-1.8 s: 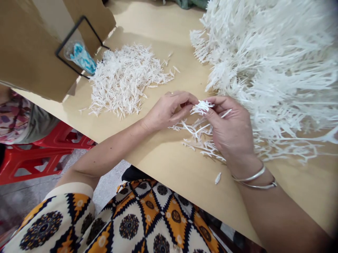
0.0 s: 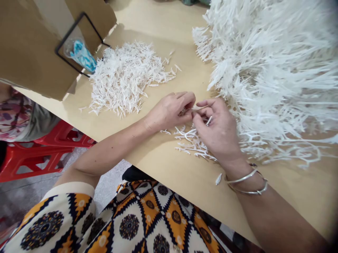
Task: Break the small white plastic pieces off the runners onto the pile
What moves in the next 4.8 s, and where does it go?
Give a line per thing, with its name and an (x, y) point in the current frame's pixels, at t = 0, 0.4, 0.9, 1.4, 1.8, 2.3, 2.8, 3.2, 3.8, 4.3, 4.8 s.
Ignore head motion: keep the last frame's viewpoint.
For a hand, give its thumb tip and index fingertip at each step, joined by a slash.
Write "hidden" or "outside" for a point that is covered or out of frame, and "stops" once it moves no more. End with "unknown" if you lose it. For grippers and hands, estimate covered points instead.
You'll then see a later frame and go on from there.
left hand: (186, 111)/(189, 111) (185, 108)/(186, 108) (188, 90)/(184, 83) (197, 102)/(194, 103) (201, 111)/(199, 107) (187, 107)/(185, 111) (177, 89)/(181, 76) (195, 107)/(192, 105) (192, 100)/(190, 106) (180, 82)/(177, 87) (169, 75)/(169, 61)
right hand: (193, 116)/(196, 109) (193, 117)/(193, 116) (195, 113)/(199, 110) (196, 110)/(201, 110) (199, 109)/(200, 111) (194, 115)/(195, 117) (199, 110)/(202, 113) (199, 110)/(200, 113) (197, 111)/(198, 116) (200, 110)/(203, 114) (201, 110)/(205, 113)

